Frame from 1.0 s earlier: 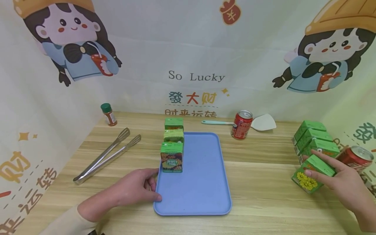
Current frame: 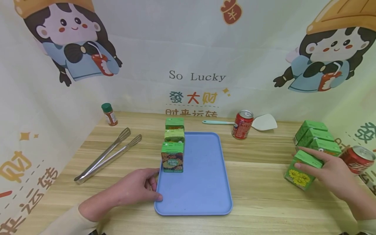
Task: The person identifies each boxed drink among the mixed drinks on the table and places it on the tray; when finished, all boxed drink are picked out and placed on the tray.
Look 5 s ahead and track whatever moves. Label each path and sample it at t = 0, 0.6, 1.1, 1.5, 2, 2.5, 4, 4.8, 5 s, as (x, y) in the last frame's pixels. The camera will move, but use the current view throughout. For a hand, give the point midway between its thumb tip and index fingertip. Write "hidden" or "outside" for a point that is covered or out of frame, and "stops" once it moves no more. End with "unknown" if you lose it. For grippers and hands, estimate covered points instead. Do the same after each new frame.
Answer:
green drink carton with yellow flowers: (303, 170) (263, 153) (237, 141) (223, 135) (212, 132) (208, 131) stops
right hand: (285, 152) (247, 138) (223, 130) (210, 125) (198, 124) (195, 123) (204, 121) (230, 130) (236, 132)

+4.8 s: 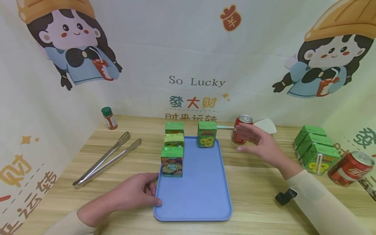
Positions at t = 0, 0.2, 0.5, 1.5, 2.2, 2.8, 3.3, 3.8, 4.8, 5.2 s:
green drink carton with yellow flowers: (320, 159) (320, 159) (320, 159) (320, 159) (320, 159) (320, 159) (315, 153) (319, 153) (315, 158) (315, 159)
right hand: (229, 135) (236, 137) (250, 138) (276, 139) (288, 138) (295, 143) (301, 147) (303, 148) (302, 147) (299, 151)

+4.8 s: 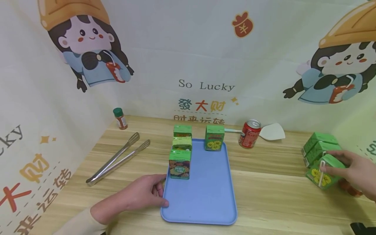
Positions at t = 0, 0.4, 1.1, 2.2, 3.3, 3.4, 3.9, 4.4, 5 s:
green drink carton with yellow flowers: (324, 172) (323, 172) (308, 169) (235, 149) (215, 150) stops
right hand: (312, 154) (308, 157) (290, 153) (222, 139) (202, 141) (202, 141) (203, 141) (211, 139) (241, 137)

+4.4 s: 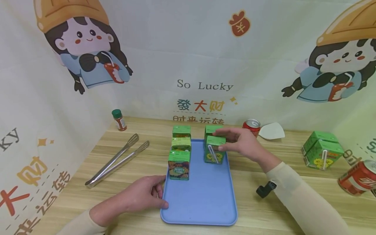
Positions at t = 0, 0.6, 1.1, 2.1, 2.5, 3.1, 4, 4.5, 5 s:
green drink carton with yellow flowers: (324, 155) (324, 155) (324, 155) (324, 155) (318, 154) (320, 156) (318, 161) stops
right hand: (210, 139) (240, 137) (275, 136) (299, 140) (301, 141) (304, 141) (304, 142) (302, 141) (297, 142)

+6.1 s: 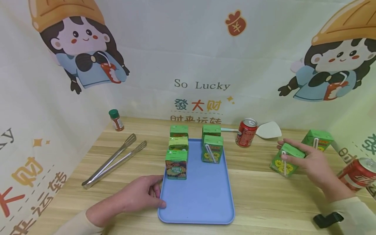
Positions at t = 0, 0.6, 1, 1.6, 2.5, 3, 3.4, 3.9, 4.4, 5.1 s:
green drink carton with yellow flowers: (287, 161) (259, 161) (237, 161) (218, 162) (214, 164) stops
right hand: (270, 144) (244, 145) (223, 148) (204, 151) (200, 154) (208, 149) (222, 143) (247, 136) (273, 126) (294, 123)

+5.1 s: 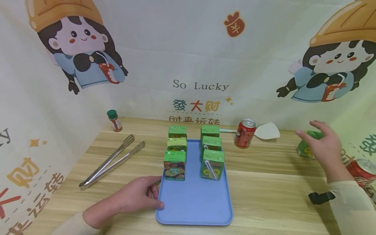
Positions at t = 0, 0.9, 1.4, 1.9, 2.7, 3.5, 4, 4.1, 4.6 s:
green drink carton with yellow flowers: (307, 146) (304, 147) (303, 146) (303, 147) (300, 148) (288, 148) (269, 150) (266, 152) (250, 163)
right hand: (293, 124) (301, 129) (300, 129) (297, 130) (289, 130) (278, 132) (259, 134) (255, 135) (239, 143)

